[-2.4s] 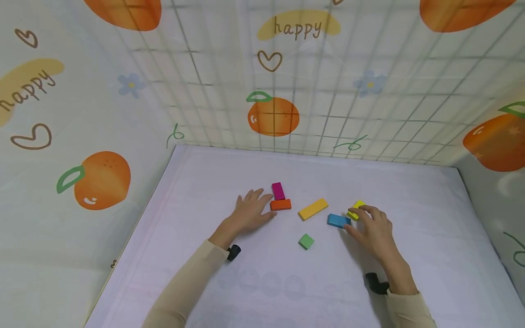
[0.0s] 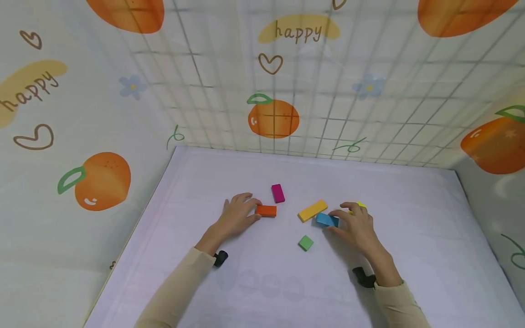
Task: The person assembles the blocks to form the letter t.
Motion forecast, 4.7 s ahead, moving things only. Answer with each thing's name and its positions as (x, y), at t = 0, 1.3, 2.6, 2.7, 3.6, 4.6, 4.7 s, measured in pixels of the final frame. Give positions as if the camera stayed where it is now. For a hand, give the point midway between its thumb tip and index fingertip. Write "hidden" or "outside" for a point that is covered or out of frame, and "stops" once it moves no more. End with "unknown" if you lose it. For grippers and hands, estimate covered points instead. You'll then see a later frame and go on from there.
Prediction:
blue rectangular block: (326, 220) (284, 213) (277, 214) stops
right hand: (328, 222) (283, 215) (276, 215) (276, 214) (277, 215) (280, 192) (279, 192)

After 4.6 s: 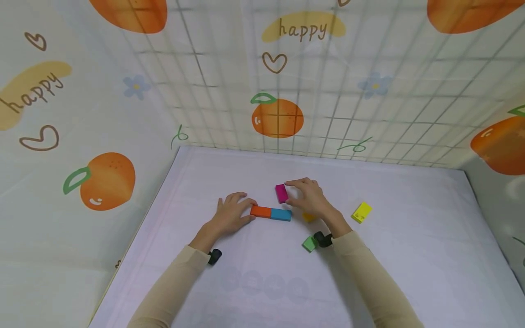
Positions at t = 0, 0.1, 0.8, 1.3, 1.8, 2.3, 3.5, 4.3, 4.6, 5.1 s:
right hand: (284, 193) (283, 192) (283, 192) (283, 192) (282, 192) (281, 193) (275, 198) stops

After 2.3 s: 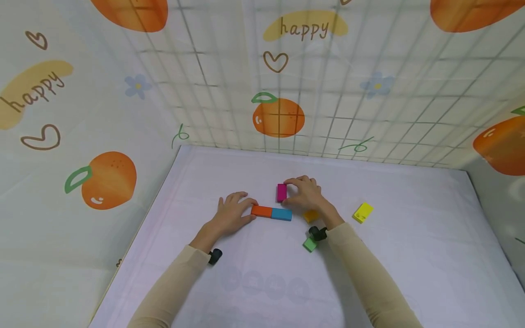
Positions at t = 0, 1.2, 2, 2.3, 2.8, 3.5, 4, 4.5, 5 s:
right hand: (282, 193) (275, 198) (275, 199) (275, 199) (275, 199) (286, 198) (304, 203) (321, 209) (321, 213)

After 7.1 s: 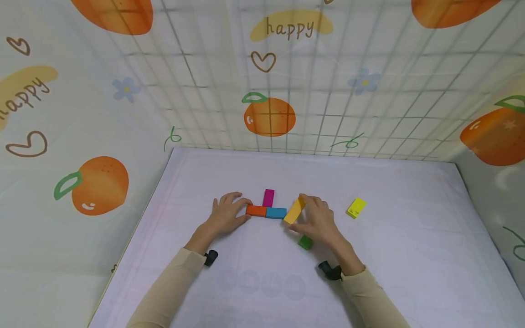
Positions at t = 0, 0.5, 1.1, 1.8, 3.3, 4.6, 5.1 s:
long golden yellow block: (295, 210) (283, 215) (272, 223) (263, 232) hidden (264, 232) (264, 232)
right hand: (293, 211) (281, 215) (270, 223) (262, 232) unknown

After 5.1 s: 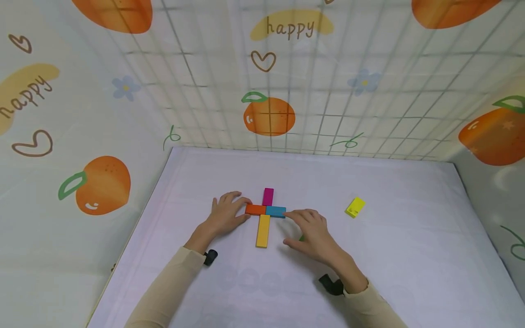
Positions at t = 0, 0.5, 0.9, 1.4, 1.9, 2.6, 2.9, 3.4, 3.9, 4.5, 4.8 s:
green square block: (304, 239) (304, 239) (304, 239) (305, 241) (305, 242) (301, 246) (298, 248) (289, 250) (277, 250) (271, 255) (269, 255)
right hand: (282, 228) (295, 234) (302, 238) (304, 240) (303, 242) (298, 247) (295, 249) (286, 251) (274, 252) (268, 256) (267, 257)

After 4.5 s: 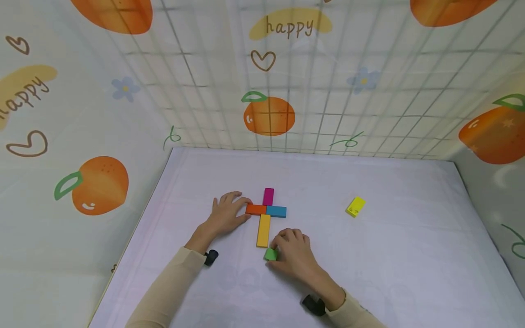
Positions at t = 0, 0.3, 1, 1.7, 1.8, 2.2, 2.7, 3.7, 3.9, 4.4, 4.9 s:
right hand: (268, 256) (267, 257) (265, 257) (264, 257) (264, 257) (271, 249) (288, 239) (328, 217) (335, 213) (349, 211) (354, 208)

